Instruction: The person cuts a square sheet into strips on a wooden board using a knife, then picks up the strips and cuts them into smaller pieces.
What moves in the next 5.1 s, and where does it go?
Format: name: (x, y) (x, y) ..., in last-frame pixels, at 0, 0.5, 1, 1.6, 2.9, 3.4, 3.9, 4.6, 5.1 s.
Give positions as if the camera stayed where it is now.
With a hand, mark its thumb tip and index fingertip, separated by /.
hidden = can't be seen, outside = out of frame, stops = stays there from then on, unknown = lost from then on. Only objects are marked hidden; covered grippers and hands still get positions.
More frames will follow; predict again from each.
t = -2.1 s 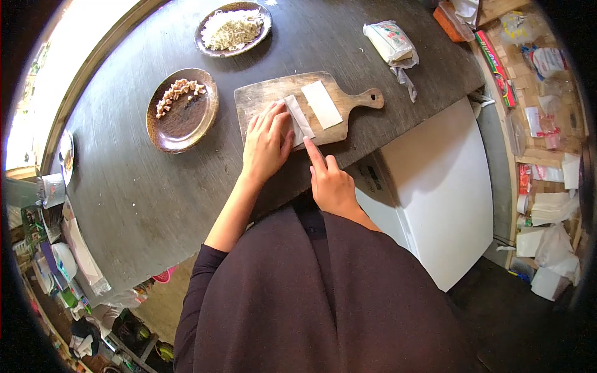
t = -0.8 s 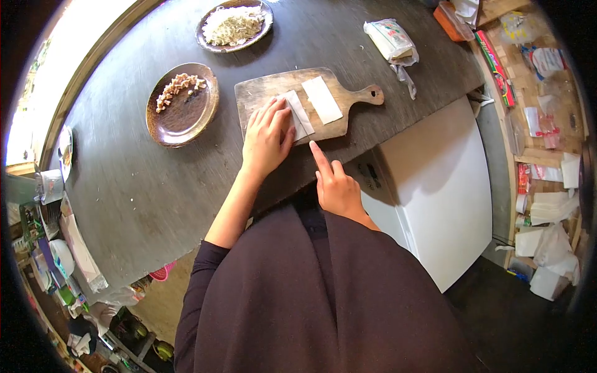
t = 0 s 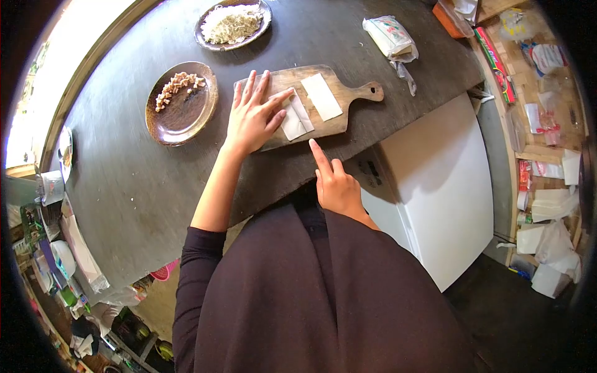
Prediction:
kitchen knife: (307, 132) (310, 141) (313, 146) (321, 160) (316, 149) (320, 145) (314, 130) (298, 128) (294, 126)
left hand: (284, 110)/(290, 90) (293, 124)/(292, 90) (293, 127)/(291, 90) (293, 125)/(292, 89) (291, 126)/(277, 94) unknown
right hand: (318, 175)/(314, 141) (319, 183)/(317, 149) (324, 188)/(320, 156) (330, 201)/(329, 169) (325, 192)/(323, 158) (328, 185)/(326, 153) (323, 171)/(319, 139) (309, 165)/(303, 134) (305, 165)/(297, 133)

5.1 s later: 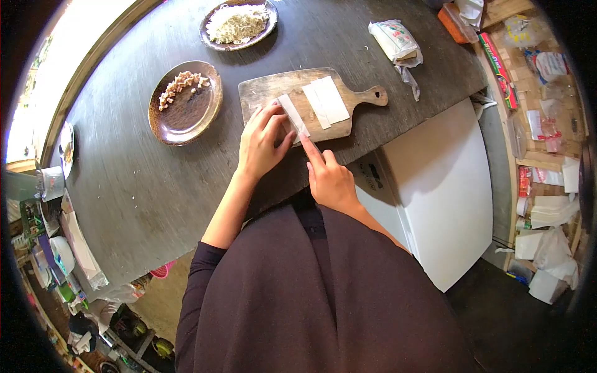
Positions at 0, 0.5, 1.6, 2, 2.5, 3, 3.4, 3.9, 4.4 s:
kitchen knife: (298, 129) (294, 127) (299, 137) (300, 137) (302, 139) (304, 144) (304, 145) (309, 156) (310, 159)
left hand: (291, 133)/(284, 118) (290, 133)/(284, 118) (272, 111)/(283, 91) (273, 110)/(287, 95) (276, 110)/(286, 96) (284, 118)/(291, 97) (287, 120)/(292, 98) (286, 120)/(292, 97) (286, 115)/(298, 100)
right hand: (308, 168)/(302, 136) (311, 167)/(301, 133) (313, 177)/(306, 141) (314, 178)/(306, 143) (312, 180)/(309, 146) (314, 185)/(310, 152) (317, 188)/(311, 154) (322, 195)/(315, 163) (323, 199)/(316, 168)

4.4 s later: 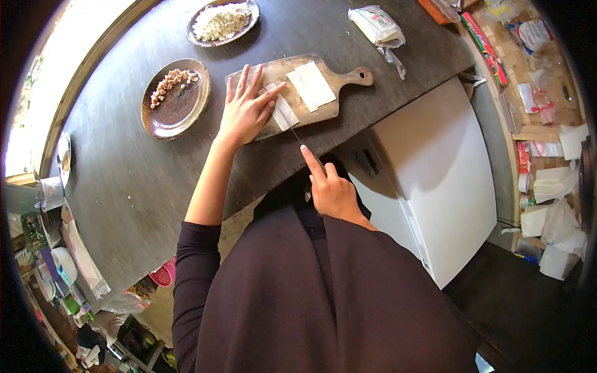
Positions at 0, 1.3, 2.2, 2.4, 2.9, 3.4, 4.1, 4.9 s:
kitchen knife: (298, 140) (311, 154) (307, 119) (318, 118) (346, 105) (344, 104) (344, 90) (339, 101)
white sheet cut into strips: (283, 109) (280, 107) (271, 108) (275, 105) (289, 99) (294, 91) (296, 88) (299, 87)
white rectangular sheet piece: (315, 85) (315, 85) (315, 85) (315, 85) (315, 85) (303, 88) stops
left hand: (273, 100)/(283, 85) (273, 120)/(265, 93) (274, 130)/(269, 114) (283, 130)/(279, 117) (298, 120)/(291, 102) (294, 119)/(282, 100) (302, 110)/(293, 88) (308, 112)/(288, 90)
right hand: (315, 180)/(305, 147) (325, 193)/(319, 162) (320, 156)/(314, 124) (329, 156)/(326, 123) (357, 141)/(355, 109) (354, 141)/(353, 106) (362, 121)/(355, 88) (355, 128)/(347, 94)

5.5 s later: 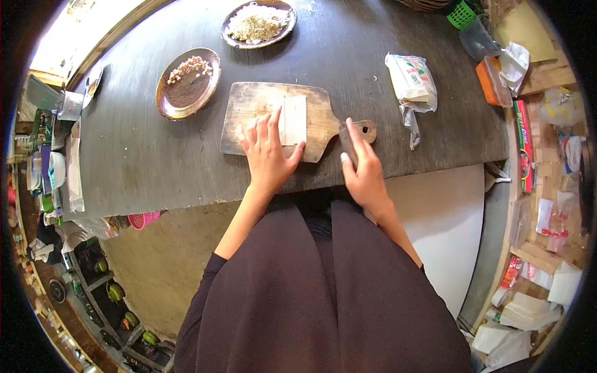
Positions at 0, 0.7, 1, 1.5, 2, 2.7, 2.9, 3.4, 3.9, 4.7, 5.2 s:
kitchen knife: (343, 131) (360, 113) (341, 104) (325, 100) stops
white sheet cut into strips: (292, 120) (292, 119) (294, 120) (291, 122) (287, 129) (281, 119) (281, 119) (281, 125) (284, 119) (276, 116) (275, 117)
left hand: (301, 143)/(276, 108) (297, 135)/(278, 99) (297, 137)/(280, 102) (280, 147)/(277, 120) (273, 154)/(278, 136) (265, 148)/(271, 131) (266, 147)/(270, 126) (281, 109)/(278, 103) (283, 104)/(286, 86) (258, 138)/(260, 108) (256, 136)/(256, 108)
right hand: (344, 156)/(351, 120) (364, 140)/(369, 108) (351, 136)/(352, 101) (295, 148)/(298, 107) (287, 163)/(289, 115) (313, 164)/(299, 144) (313, 155)/(308, 131) (286, 134)/(293, 109) (296, 119)/(293, 94) (291, 169)/(289, 157) (278, 103)/(278, 96)

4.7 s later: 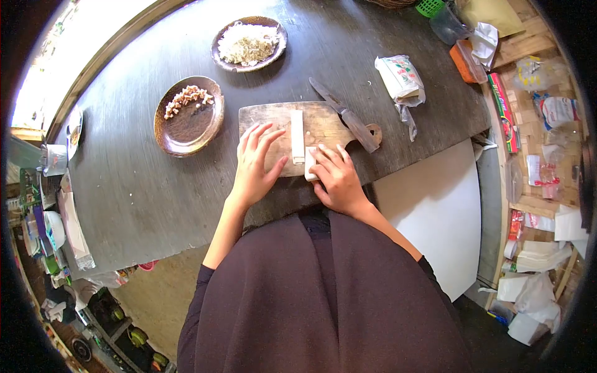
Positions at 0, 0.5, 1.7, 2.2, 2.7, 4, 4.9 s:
white sheet cut into strips: (298, 136) (297, 137) (297, 156) (300, 177) (297, 180) (298, 149) (296, 135)
left hand: (283, 160)/(281, 132) (281, 159)/(279, 132) (310, 215)/(320, 208) (307, 204)/(324, 203) (321, 214)/(330, 208) (288, 156)/(288, 144) (304, 144)/(288, 128)
right hand: (316, 182)/(315, 172) (302, 125)/(302, 119) (304, 152)/(293, 130) (313, 173)/(295, 154) (305, 173)/(288, 174) (315, 152)/(314, 143) (307, 150)/(304, 141)

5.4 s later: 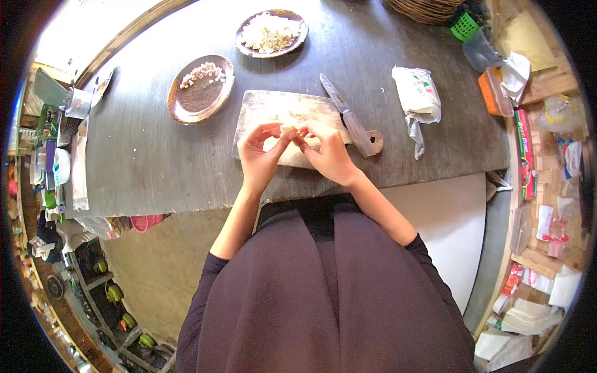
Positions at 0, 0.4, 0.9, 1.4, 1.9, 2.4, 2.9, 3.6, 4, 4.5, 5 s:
white sheet cut into strips: (290, 131) (294, 136) (294, 137) (297, 137) (292, 135) (291, 139) (293, 145) (294, 153) (299, 163) (292, 153) (300, 153)
left hand: (291, 135)/(283, 124) (286, 137)/(280, 127) (286, 146)/(290, 134) (288, 149)/(294, 132) (279, 140)/(274, 132) (287, 143)/(284, 134) (285, 143)/(284, 134) (285, 143)/(288, 129) (294, 174)/(299, 145) (285, 163)/(288, 143) (281, 157)/(286, 116)
right hand: (297, 140)/(298, 132) (301, 145)/(300, 137) (304, 145)/(303, 135) (307, 146)/(304, 135) (306, 146)/(308, 137) (294, 146)/(298, 137) (297, 146)/(293, 132) (299, 158)/(284, 154) (307, 165)/(297, 170) (299, 154)/(296, 151) (303, 154)/(297, 149)

